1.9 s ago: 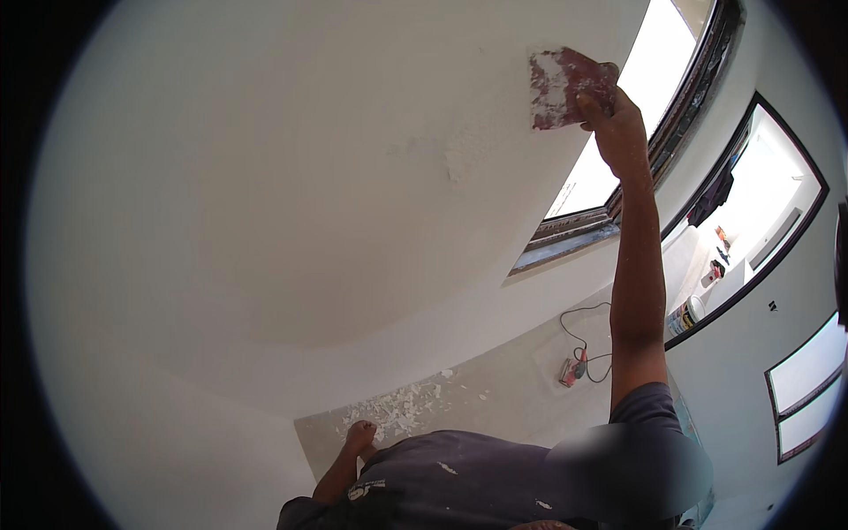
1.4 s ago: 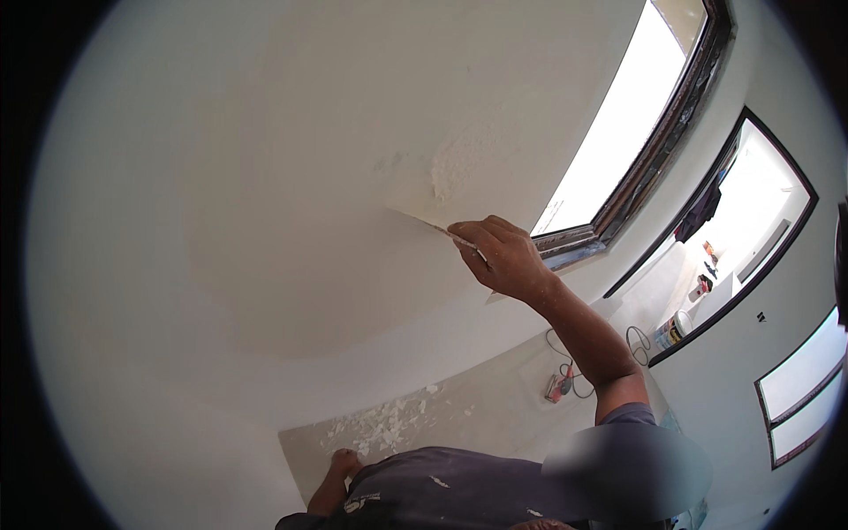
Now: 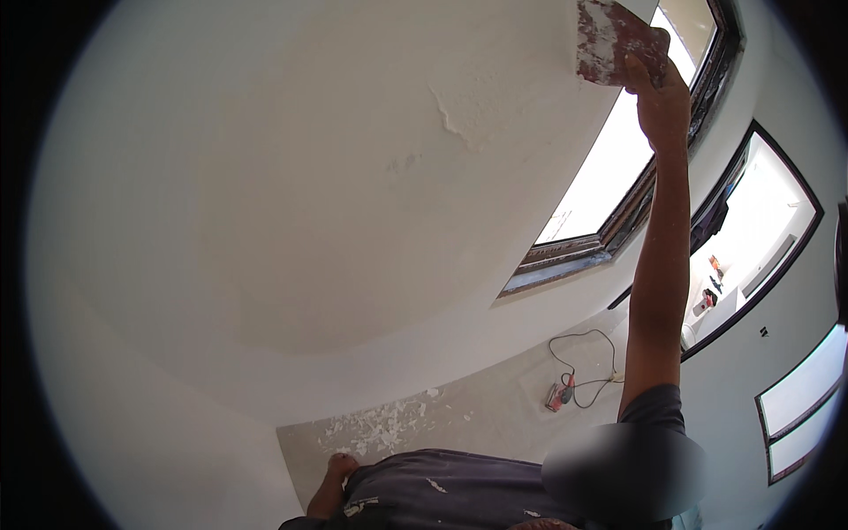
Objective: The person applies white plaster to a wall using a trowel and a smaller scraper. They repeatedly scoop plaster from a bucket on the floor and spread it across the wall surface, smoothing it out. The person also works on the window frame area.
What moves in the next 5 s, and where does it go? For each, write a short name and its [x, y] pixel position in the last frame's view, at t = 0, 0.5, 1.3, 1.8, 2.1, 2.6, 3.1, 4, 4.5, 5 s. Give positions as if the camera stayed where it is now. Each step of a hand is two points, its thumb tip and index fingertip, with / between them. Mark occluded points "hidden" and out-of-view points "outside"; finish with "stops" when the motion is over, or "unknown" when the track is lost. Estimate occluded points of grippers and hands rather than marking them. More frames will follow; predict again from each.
red plaster scraper: [615, 44] [417, 237] [603, 39] [420, 204] [414, 156] [553, 19] [525, 94] [549, 74] [459, 205] [442, 153]
right hand: [622, 53]/[629, 52] [441, 242]/[435, 231] [616, 48]/[626, 40] [450, 217]/[442, 207] [447, 168]/[444, 155] [566, 27]/[578, 24] [539, 111]/[547, 99] [561, 78]/[568, 76] [486, 215]/[483, 203] [463, 153]/[473, 147]

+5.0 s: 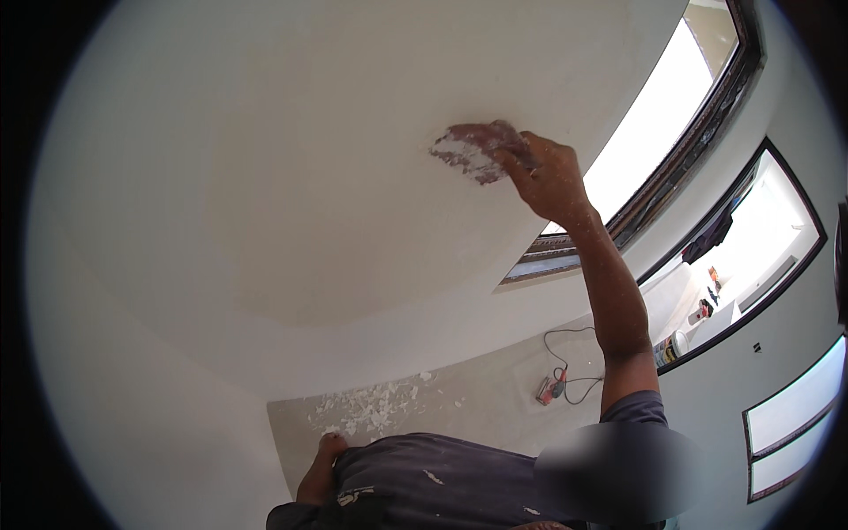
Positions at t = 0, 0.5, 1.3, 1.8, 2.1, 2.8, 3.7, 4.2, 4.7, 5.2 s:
red plaster scraper: [477, 150] [637, 41] [540, 132] [653, 64] [467, 223] [467, 137] [457, 260] [431, 296] [426, 226] [411, 256]
left hand: [344, 441]/[342, 439] [345, 441]/[342, 438] [345, 441]/[342, 437] [344, 438]/[339, 435] [341, 436]/[338, 435] [342, 433]/[341, 430] [420, 310]/[436, 297] [424, 320]/[423, 327] [337, 397]/[333, 405] [316, 410]/[313, 416]
right hand: [500, 153]/[510, 146] [642, 56]/[643, 50] [556, 142]/[563, 129] [653, 86]/[664, 83] [492, 229]/[489, 217] [493, 144]/[494, 137] [476, 269]/[475, 255] [454, 310]/[445, 296] [392, 246]/[422, 229] [415, 281]/[419, 264]

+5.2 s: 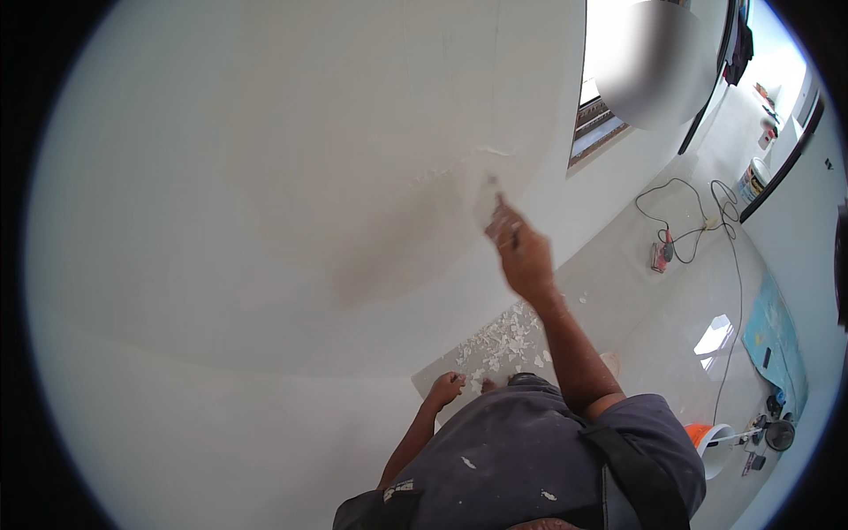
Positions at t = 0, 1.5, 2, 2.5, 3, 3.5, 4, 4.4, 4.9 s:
red plaster scraper: [490, 203] [462, 172] [364, 243] [503, 99] [358, 229] [447, 185] [505, 134] [405, 224] [351, 286]
left hand: [464, 375]/[463, 381] [441, 419]/[441, 423] [443, 419]/[443, 424] [439, 426]/[439, 430] [436, 430]/[437, 435] [440, 426]/[440, 430] [440, 424]/[440, 427] [439, 431]/[440, 434] [436, 437]/[436, 438]
right hand: [506, 226]/[502, 206] [473, 208]/[475, 178] [387, 274]/[379, 236] [505, 135]/[510, 102] [356, 277]/[350, 233] [465, 218]/[460, 188] [508, 165]/[511, 137] [406, 265]/[406, 228] [357, 320]/[347, 288]

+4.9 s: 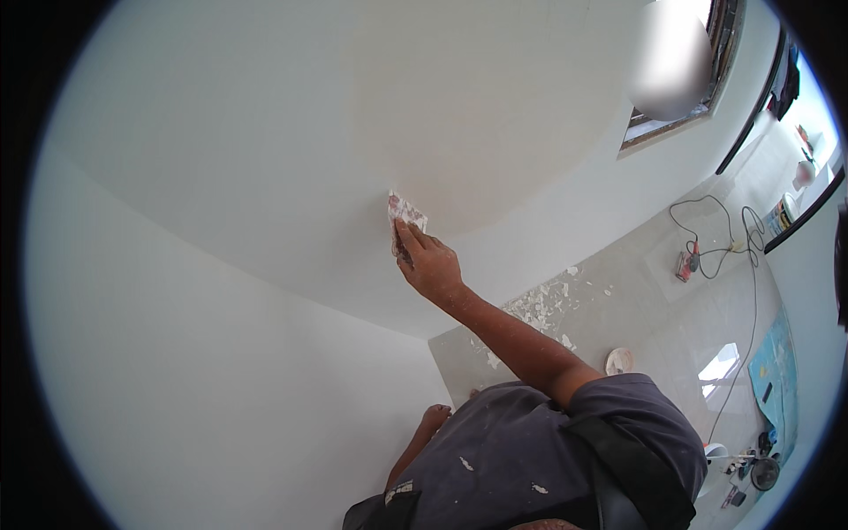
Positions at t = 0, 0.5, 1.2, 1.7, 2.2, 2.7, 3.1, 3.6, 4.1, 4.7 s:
red plaster scraper: [404, 219] [604, 53] [625, 37] [501, 94] [417, 170] [382, 213] [626, 29] [560, 17] [463, 84] [373, 185]
left hand: [449, 407]/[449, 409] [453, 398]/[450, 400] [452, 396]/[450, 399] [447, 400]/[447, 403] [445, 404]/[445, 407] [453, 402]/[451, 404] [456, 391]/[454, 393] stops
right hand: [403, 258]/[400, 220] [599, 80]/[606, 59] [618, 54]/[624, 33] [491, 133]/[503, 91] [403, 217]/[404, 166] [389, 252]/[379, 214] [627, 39]/[634, 28] [552, 47]/[559, 19] [445, 129]/[454, 87] [378, 222]/[372, 187]

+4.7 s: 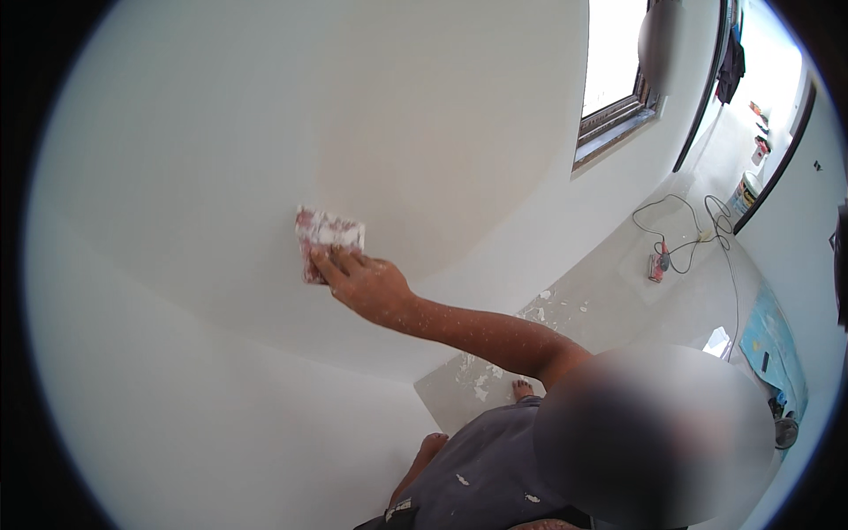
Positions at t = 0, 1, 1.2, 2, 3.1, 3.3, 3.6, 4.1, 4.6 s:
red plaster scraper: [327, 241] outside outside [346, 99] outside outside outside outside [309, 2]
right hand: [336, 277]/[326, 243] [514, 6]/outside [472, 27]/outside [341, 150]/[345, 98] outside outside [410, 40]/[407, 12] outside [376, 22]/outside

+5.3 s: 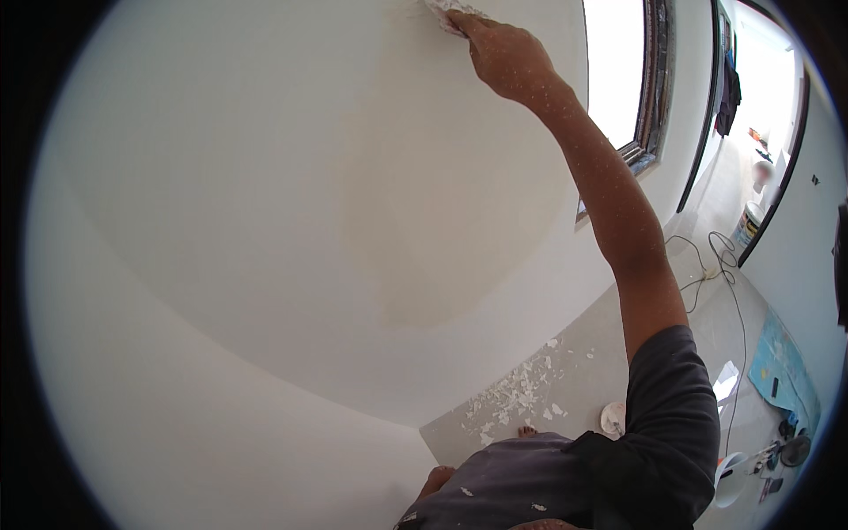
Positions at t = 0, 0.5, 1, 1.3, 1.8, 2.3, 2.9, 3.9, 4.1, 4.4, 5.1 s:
red plaster scraper: [452, 13] [416, 121] [401, 94] [391, 77] [402, 223] [470, 34] [510, 2] [462, 159] [457, 195] [453, 232] [423, 149]
right hand: [476, 38]/[456, 12] [444, 153]/[419, 122] outside [434, 96]/[403, 75] [435, 228]/[409, 210] [508, 56]/[475, 34] [536, 33]/outside [483, 191]/[458, 158] [474, 227]/[452, 198] [482, 236]/[458, 222] [451, 179]/[423, 151]

